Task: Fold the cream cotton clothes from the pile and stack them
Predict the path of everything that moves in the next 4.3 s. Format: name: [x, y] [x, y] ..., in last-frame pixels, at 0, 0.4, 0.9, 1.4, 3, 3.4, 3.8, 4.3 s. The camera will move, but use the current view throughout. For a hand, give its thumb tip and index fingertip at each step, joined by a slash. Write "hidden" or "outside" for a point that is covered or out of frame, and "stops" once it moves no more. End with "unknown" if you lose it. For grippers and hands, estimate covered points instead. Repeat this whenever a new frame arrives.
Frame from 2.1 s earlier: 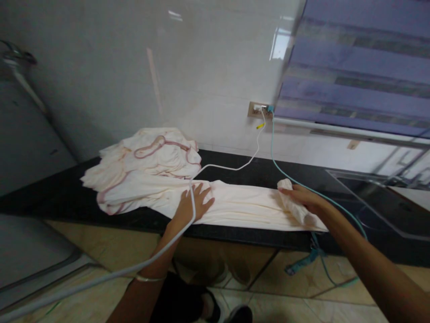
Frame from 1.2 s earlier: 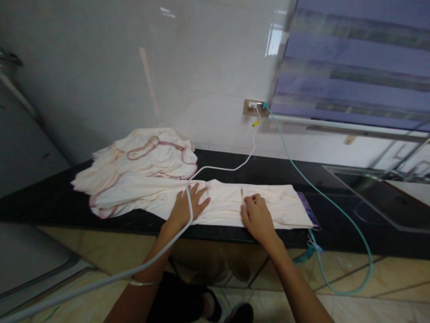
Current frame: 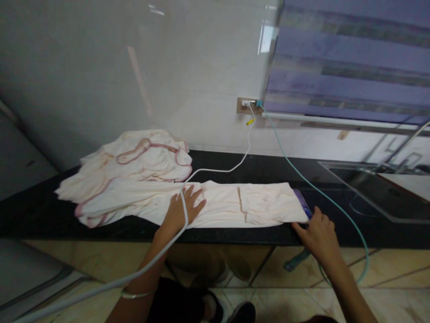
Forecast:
purple phone with teal lanyard: [302, 204] [307, 205] [331, 202] [313, 191] [318, 190] stops
left hand: [201, 204]/[201, 191] [201, 204]/[201, 192] [201, 203]/[200, 191] [200, 204]/[201, 192] [265, 201]/[259, 188] [277, 206]/[266, 192] [299, 192]/[289, 182] unknown
right hand: [293, 221]/[317, 208] [303, 220]/[316, 204] [330, 213]/[348, 207] [312, 202]/[326, 197] [295, 196]/[293, 197] [305, 193]/[298, 192] [297, 197]/[296, 190] [309, 192]/[303, 181]

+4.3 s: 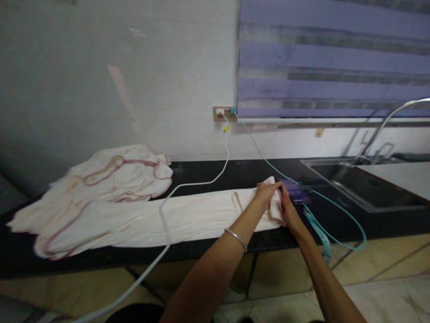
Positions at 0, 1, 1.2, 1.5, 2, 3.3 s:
right hand: [283, 194]/[281, 183] [298, 191]/[290, 190] [291, 191]/[285, 193] [288, 192]/[282, 194] [286, 193]/[279, 196] [274, 197]/[269, 202]

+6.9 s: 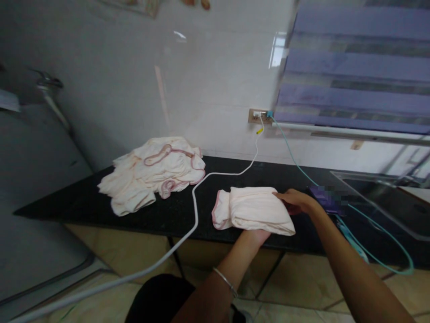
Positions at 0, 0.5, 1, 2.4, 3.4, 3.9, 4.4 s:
cream garment with pink trim: [254, 210] [253, 211] [249, 213] [259, 204] [266, 203] [266, 204] [254, 204]

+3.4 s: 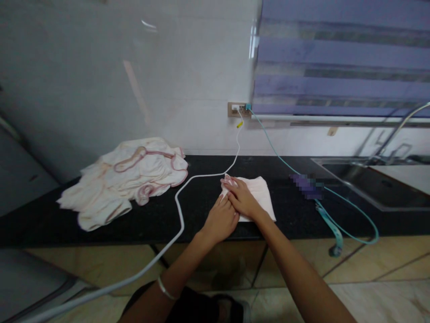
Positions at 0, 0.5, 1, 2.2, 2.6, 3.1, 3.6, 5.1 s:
cream garment with pink trim: [249, 197] [250, 198] [239, 199] [239, 202] [238, 198] [251, 187] [259, 166] [272, 160]
left hand: [238, 213]/[241, 200] [236, 212]/[241, 201] [239, 219]/[241, 211] [234, 198]/[227, 188] [231, 199]/[224, 187] [246, 187]/[234, 177] [253, 169]/[244, 163] [255, 167]/[258, 166]
right hand: [229, 194]/[222, 184] [232, 191]/[230, 177] [238, 184]/[239, 183] [239, 179]/[241, 184] [236, 190]/[235, 182] [252, 186]/[256, 179] [258, 167]/[260, 165] [265, 173]/[266, 172]

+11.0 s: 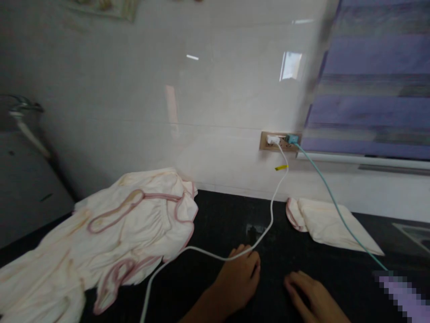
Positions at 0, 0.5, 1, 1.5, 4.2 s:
left hand: [256, 269]/[258, 272] [259, 270]/[261, 269] [241, 246]/[240, 248] [198, 224]/[192, 219] unknown
right hand: [289, 290]/[283, 294] [287, 277]/[283, 279] [278, 266]/[281, 270] [279, 270]/[282, 273] [262, 271]/[253, 265]

